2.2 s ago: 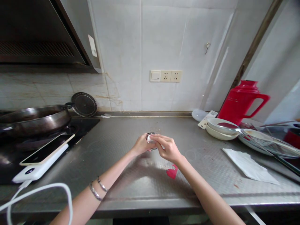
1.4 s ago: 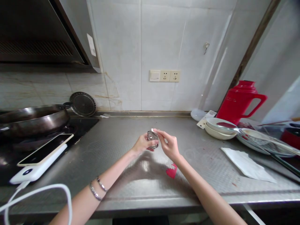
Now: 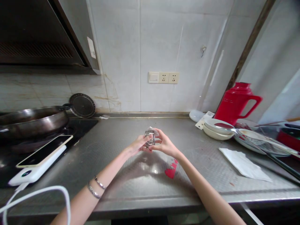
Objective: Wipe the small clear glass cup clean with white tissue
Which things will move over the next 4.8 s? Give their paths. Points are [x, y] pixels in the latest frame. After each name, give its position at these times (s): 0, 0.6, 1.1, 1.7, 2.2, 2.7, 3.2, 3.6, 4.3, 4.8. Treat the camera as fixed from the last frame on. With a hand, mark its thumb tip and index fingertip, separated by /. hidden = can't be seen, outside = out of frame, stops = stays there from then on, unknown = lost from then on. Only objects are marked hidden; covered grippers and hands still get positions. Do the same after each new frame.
small folded white tissue: [151, 129] [153, 128] [155, 129] [149, 133] [155, 129] [147, 136] [147, 140] [158, 127] [155, 132] [150, 132]
left hand: [152, 135]/[156, 136] [158, 146]/[149, 128] [159, 152]/[152, 132] [158, 148]/[153, 134] [159, 151]/[153, 133] [157, 148]/[153, 136] [156, 148]/[152, 136] [160, 147]/[152, 134] [156, 142]/[149, 134] [158, 146]/[154, 138]
right hand: [150, 147]/[151, 129] [151, 141]/[151, 131] [159, 130]/[156, 136] [155, 136]/[149, 134] [159, 130]/[155, 133] [152, 139]/[146, 137] [153, 143]/[146, 143] [161, 130]/[157, 129] [159, 133]/[155, 133] [155, 136]/[149, 133]

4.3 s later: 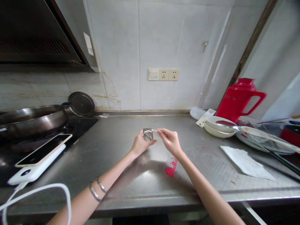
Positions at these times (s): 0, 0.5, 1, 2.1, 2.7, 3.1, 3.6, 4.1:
small folded white tissue: [155, 131] [149, 130] [144, 137] [145, 137] [150, 127] [151, 127] [154, 127] [156, 127]
left hand: [156, 141]/[149, 133] [158, 144]/[154, 136] [153, 141]/[150, 136] [153, 142]/[152, 137] [155, 136]/[154, 135] [155, 140]/[153, 131] [157, 147]/[151, 128] [159, 151]/[152, 129]
right hand: [159, 131]/[154, 131] [155, 135]/[148, 131] [151, 142]/[143, 139] [153, 141]/[145, 138] [151, 144]/[149, 126] [148, 145]/[151, 125] [150, 139]/[148, 131] [159, 129]/[156, 134]

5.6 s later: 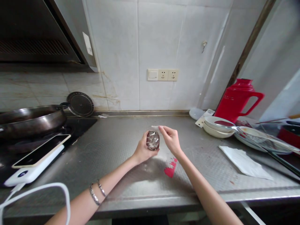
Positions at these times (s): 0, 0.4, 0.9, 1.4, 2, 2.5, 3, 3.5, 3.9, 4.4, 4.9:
small clear glass cup: [153, 140] [153, 142] [152, 140] [151, 139] [148, 137] [152, 140] [147, 139] [149, 136] [150, 136] [145, 134] [147, 133]
small folded white tissue: [155, 128] [149, 133] [152, 133] [150, 130] [146, 136] [149, 132] [145, 137] [152, 131] [150, 130] [149, 134] [153, 127]
left hand: [159, 150]/[152, 133] [157, 150]/[154, 136] [159, 147]/[153, 134] [160, 147]/[153, 132] [158, 143]/[152, 135] [160, 148]/[153, 136] [155, 144]/[152, 138] [157, 143]/[152, 137] [159, 143]/[152, 136] [156, 137]/[150, 134] [156, 137]/[154, 136]
right hand: [160, 128]/[157, 135] [155, 136]/[149, 135] [159, 136]/[152, 135] [156, 132]/[150, 131] [154, 141]/[145, 138] [154, 134]/[148, 134] [151, 143]/[144, 139] [158, 136]/[151, 133] [156, 135]/[150, 131] [156, 137]/[149, 135] [156, 134]/[151, 127]

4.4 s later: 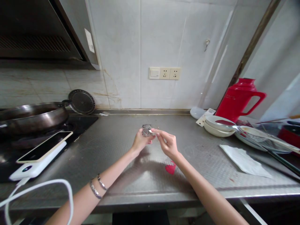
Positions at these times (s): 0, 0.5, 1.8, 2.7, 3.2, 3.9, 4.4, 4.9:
small clear glass cup: [147, 131] [149, 131] [149, 133] [153, 139] [151, 136] [151, 137] [150, 134] [153, 136]
small folded white tissue: [151, 131] [155, 125] [157, 129] [150, 131] [155, 129] [148, 133] [147, 137] [151, 128]
left hand: [157, 135]/[151, 132] [158, 134]/[156, 134] [157, 143]/[150, 127] [159, 148]/[156, 131] [158, 145]/[152, 129] [158, 145]/[154, 133] [156, 143]/[150, 130] [161, 146]/[155, 130]
right hand: [158, 134]/[151, 132] [158, 132]/[153, 124] [160, 127]/[154, 131] [157, 134]/[151, 132] [159, 133]/[153, 132] [155, 139]/[147, 135] [155, 143]/[146, 141] [159, 133]/[153, 129]

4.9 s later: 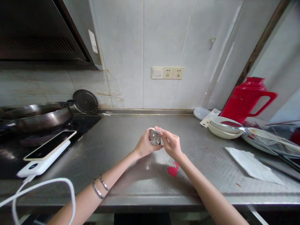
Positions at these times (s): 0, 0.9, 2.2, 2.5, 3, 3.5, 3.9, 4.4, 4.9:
small clear glass cup: [155, 137] [155, 136] [150, 132] [152, 134] [150, 133] [151, 135] [151, 137] [154, 134] [154, 136]
small folded white tissue: [153, 129] [157, 127] [148, 133] [158, 128] [156, 132] [151, 126] [155, 128] [156, 128] [158, 127]
left hand: [164, 147]/[157, 131] [163, 145]/[157, 132] [157, 139]/[155, 135] [159, 141]/[155, 134] [158, 136]/[156, 133] [158, 136]/[158, 137] [157, 135]/[159, 136] [162, 145]/[151, 124] [162, 146]/[154, 128]
right hand: [161, 135]/[155, 130] [162, 130]/[156, 129] [156, 140]/[149, 135] [163, 133]/[157, 130] [161, 134]/[155, 132] [155, 143]/[151, 127] [151, 145]/[153, 127] [153, 138]/[152, 130] [160, 129]/[155, 126]

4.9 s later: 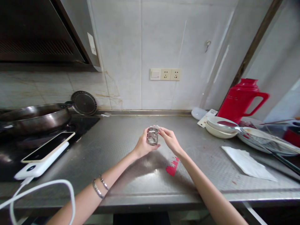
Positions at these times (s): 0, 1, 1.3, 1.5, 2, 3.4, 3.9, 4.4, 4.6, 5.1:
small folded white tissue: [156, 128] [153, 126] [149, 129] [151, 131] [150, 127] [153, 134] [147, 131] [145, 139] [149, 138] [151, 125]
left hand: [160, 145]/[153, 128] [158, 146]/[151, 130] [157, 146]/[153, 131] [157, 147]/[155, 131] [158, 144]/[151, 129] [157, 139]/[151, 132] [156, 141]/[152, 132] [154, 142]/[151, 134] [156, 142]/[152, 134] [158, 137]/[154, 133]
right hand: [158, 129]/[153, 127] [157, 126]/[153, 128] [154, 132]/[151, 136] [156, 136]/[150, 137] [158, 131]/[151, 128] [160, 142]/[151, 136] [154, 137]/[146, 132] [153, 145]/[144, 143] [155, 138]/[145, 136] [158, 130]/[152, 126]

